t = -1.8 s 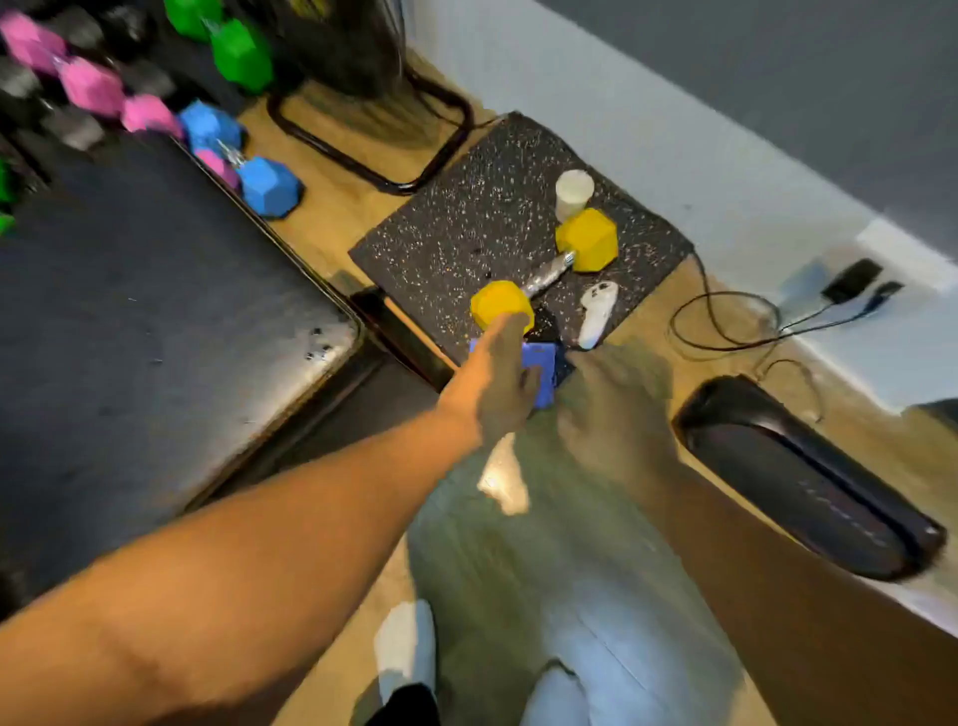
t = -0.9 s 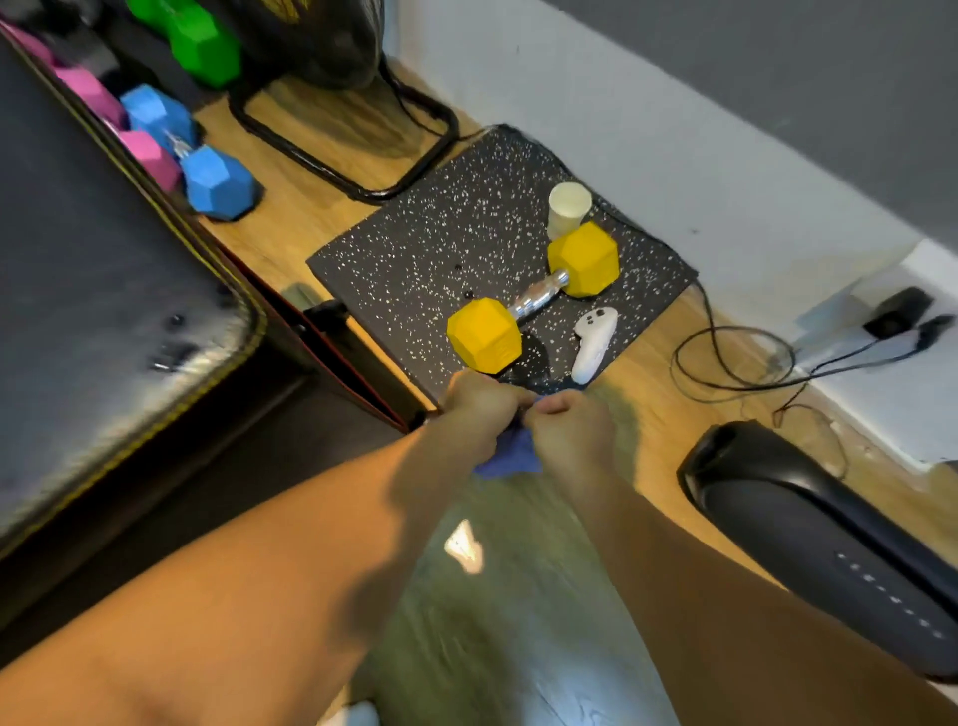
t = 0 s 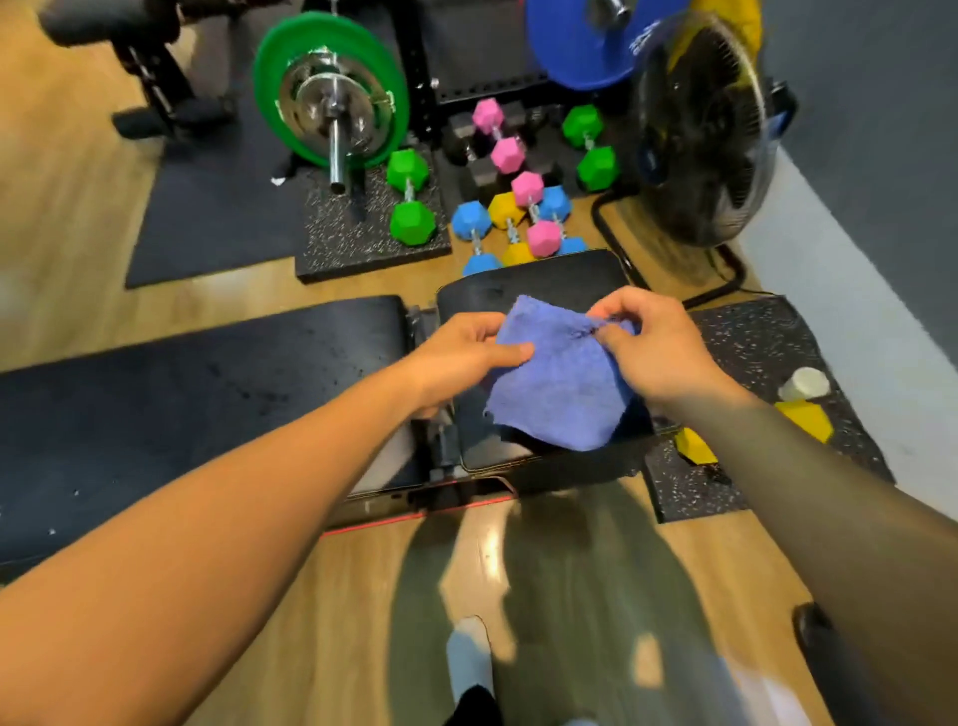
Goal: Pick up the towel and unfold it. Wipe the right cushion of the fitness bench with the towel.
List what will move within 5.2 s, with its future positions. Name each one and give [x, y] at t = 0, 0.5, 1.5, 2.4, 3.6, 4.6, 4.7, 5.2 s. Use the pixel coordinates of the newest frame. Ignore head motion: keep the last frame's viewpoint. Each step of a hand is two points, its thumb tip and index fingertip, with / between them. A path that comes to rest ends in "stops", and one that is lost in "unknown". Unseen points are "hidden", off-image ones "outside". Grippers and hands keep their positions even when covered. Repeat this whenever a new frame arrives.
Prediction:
blue towel: [558, 377] [524, 381] [485, 284] [544, 362] [580, 383] [485, 284] [447, 278] [553, 258]
left hand: [530, 354]/[535, 346] [508, 393]/[504, 371] [491, 343]/[488, 305] [539, 429]/[544, 389] [572, 446]/[576, 401] [478, 292]/[480, 276] [500, 291]/[500, 275] [561, 315]/[564, 262]
right hand: [604, 329]/[588, 326] [546, 382]/[537, 371] [500, 333]/[497, 295] [549, 418]/[559, 383] [590, 442]/[604, 408] [491, 287]/[490, 271] [510, 285]/[507, 265] [570, 304]/[575, 258]

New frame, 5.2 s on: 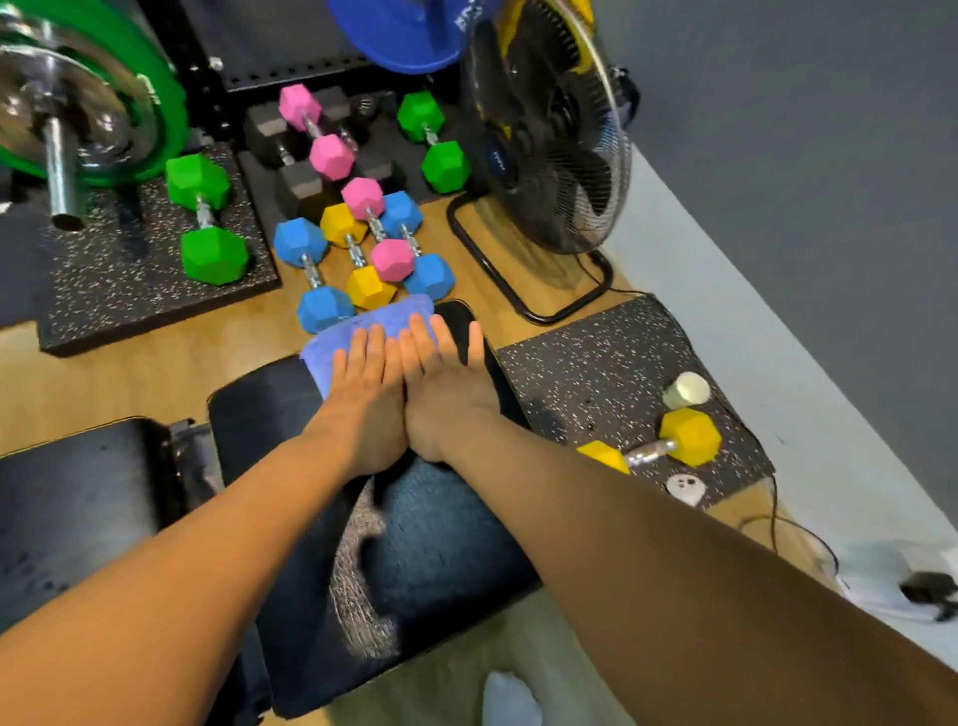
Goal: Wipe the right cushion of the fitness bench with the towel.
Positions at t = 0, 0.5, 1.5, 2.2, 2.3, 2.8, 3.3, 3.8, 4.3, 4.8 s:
blue towel: [374, 329] [441, 461] [297, 354] [235, 642] [235, 632] [316, 621] [505, 503] [496, 431] [405, 335] [264, 414]
left hand: [402, 409]/[393, 330] [452, 591]/[452, 495] [333, 409]/[314, 373] [252, 719]/[281, 689] [253, 690]/[260, 681] [348, 708]/[333, 639] [526, 595]/[508, 536] [547, 508]/[501, 441] [412, 359]/[393, 323] [251, 415]/[271, 385]
right hand: [411, 393]/[406, 324] [467, 560]/[474, 483] [287, 365]/[307, 363] [302, 682]/[273, 629] [293, 683]/[269, 624] [382, 662]/[352, 603] [557, 577]/[539, 506] [547, 506]/[513, 428] [408, 351]/[402, 317] [255, 384]/[277, 366]

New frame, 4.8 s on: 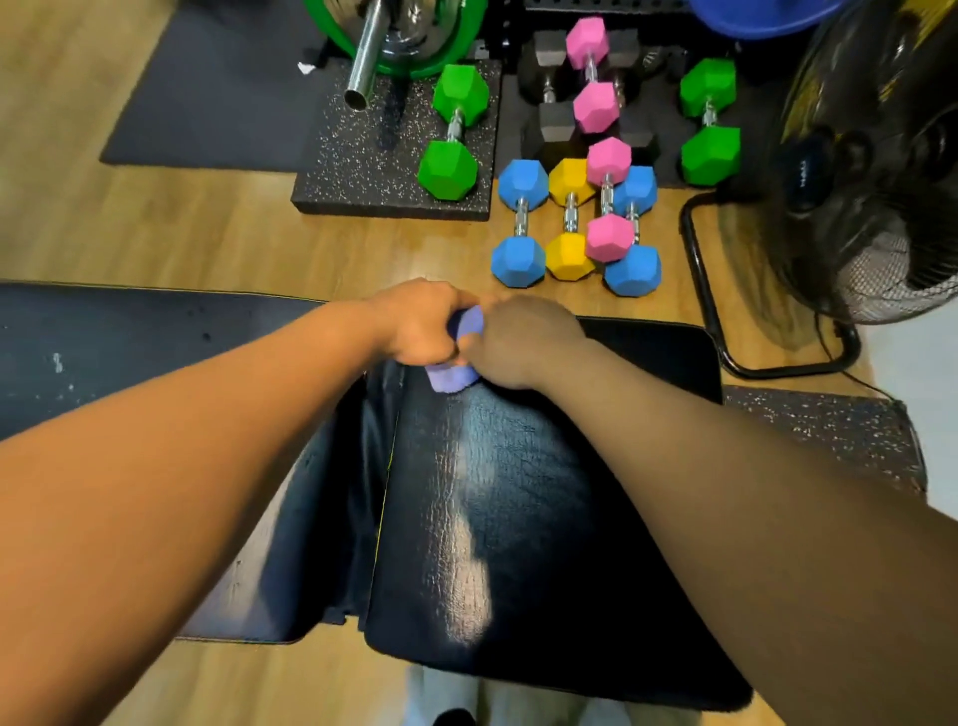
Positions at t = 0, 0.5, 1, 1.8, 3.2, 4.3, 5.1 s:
blue towel: [458, 359] [692, 320] [707, 516] [443, 515] [466, 367] [645, 503] [434, 633]
left hand: [449, 356]/[475, 333] [721, 410]/[716, 411] [733, 631]/[779, 572] [427, 624]/[449, 528] [447, 438]/[464, 372] [624, 615]/[639, 539] [350, 628]/[380, 598]
right hand: [466, 329]/[486, 317] [721, 424]/[708, 423] [711, 614]/[730, 567] [436, 626]/[464, 520] [471, 442]/[483, 365] [638, 610]/[675, 547] [479, 653]/[450, 595]

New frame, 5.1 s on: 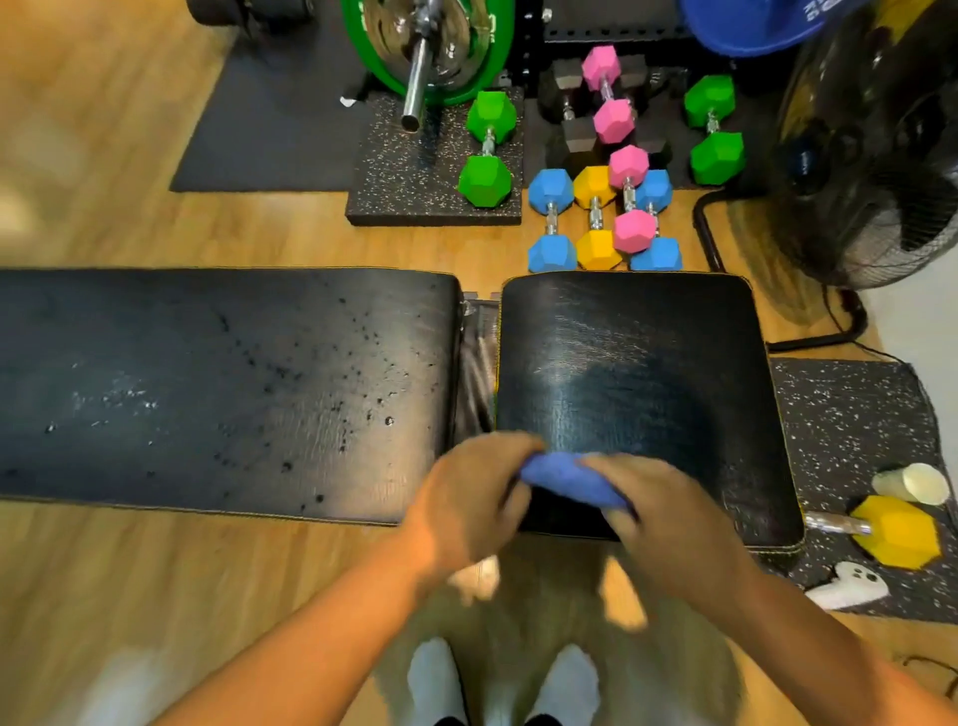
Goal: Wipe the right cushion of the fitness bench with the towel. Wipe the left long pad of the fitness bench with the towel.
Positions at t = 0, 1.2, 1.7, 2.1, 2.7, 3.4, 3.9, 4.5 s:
blue towel: [572, 477] [371, 399] [379, 334] [387, 281] [368, 285] [321, 430] [275, 400] [233, 415]
left hand: [513, 472]/[531, 453] [346, 454]/[352, 399] [365, 378]/[370, 332] [377, 315]/[383, 305] [360, 322]/[355, 270] [290, 484]/[305, 424] [244, 443]/[251, 389] [192, 466]/[208, 417]
right hand: [604, 494]/[576, 458] [385, 477]/[383, 420] [396, 379]/[380, 335] [405, 331]/[380, 289] [390, 336]/[368, 301] [321, 521]/[319, 449] [300, 469]/[286, 416] [261, 481]/[241, 434]

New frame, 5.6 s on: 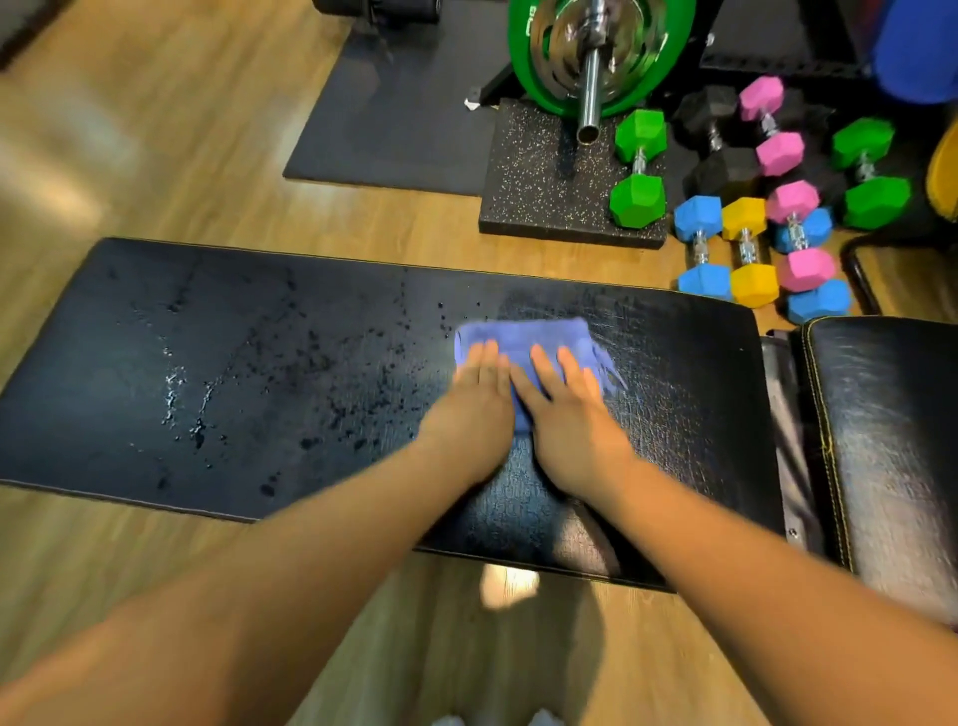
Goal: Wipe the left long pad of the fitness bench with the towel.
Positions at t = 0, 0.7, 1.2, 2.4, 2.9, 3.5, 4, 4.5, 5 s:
blue towel: [521, 352] [402, 400] [371, 363] [222, 394] [210, 322] [170, 270] [110, 333] [74, 379] [41, 428]
left hand: [500, 395]/[506, 340] [372, 465]/[385, 408] [323, 447]/[340, 389] [191, 438]/[197, 386] [189, 384]/[195, 343] [156, 328]/[150, 280] [81, 388]/[84, 337] [34, 429]/[48, 377] [3, 501]/[20, 450]
right hand: [541, 414]/[514, 352] [421, 472]/[394, 405] [380, 455]/[362, 399] [224, 446]/[225, 398] [218, 377]/[217, 342] [180, 311]/[160, 271] [103, 392]/[120, 355] [63, 441]/[93, 401] outside/[48, 454]

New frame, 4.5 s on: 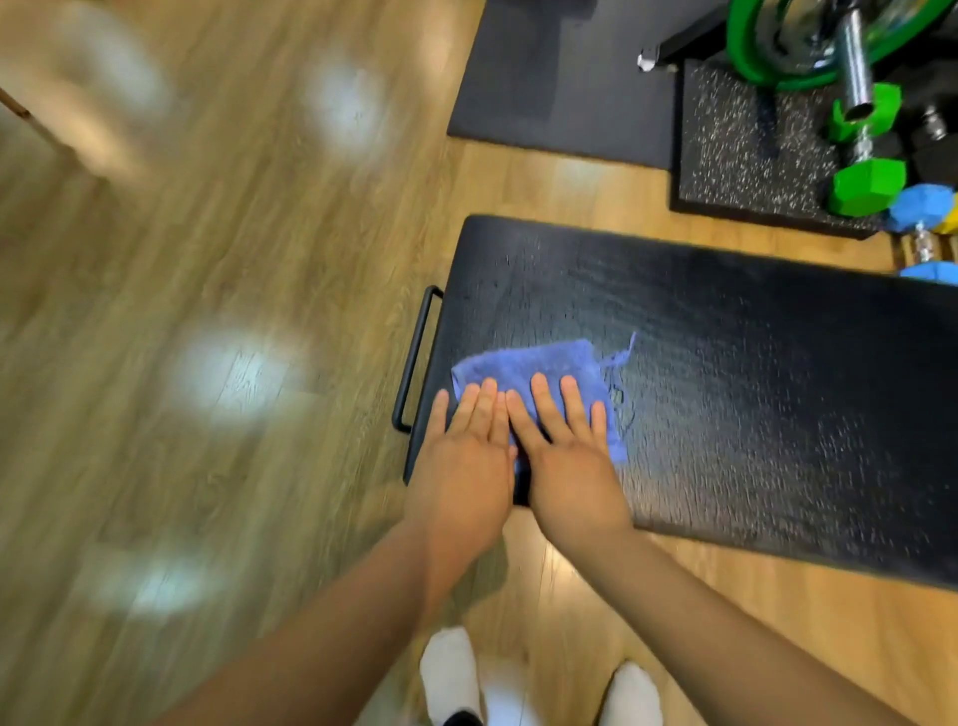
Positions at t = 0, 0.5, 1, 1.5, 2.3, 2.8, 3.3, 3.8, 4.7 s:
blue towel: [524, 380] [489, 432] [476, 278] [452, 349] [497, 203] [714, 271] [917, 297] [948, 300] outside
left hand: [511, 437]/[503, 377] [465, 511]/[454, 453] [447, 344]/[445, 325] [403, 447]/[417, 437] [506, 255]/[500, 218] [716, 266]/[703, 256] [927, 290]/[905, 284] [949, 294]/[952, 294] outside
right hand: [524, 449]/[514, 400] [501, 507]/[481, 458] [463, 340]/[459, 289] [428, 452]/[417, 415] [506, 243]/[509, 200] [728, 284]/[724, 240] [944, 312]/[928, 282] outside outside

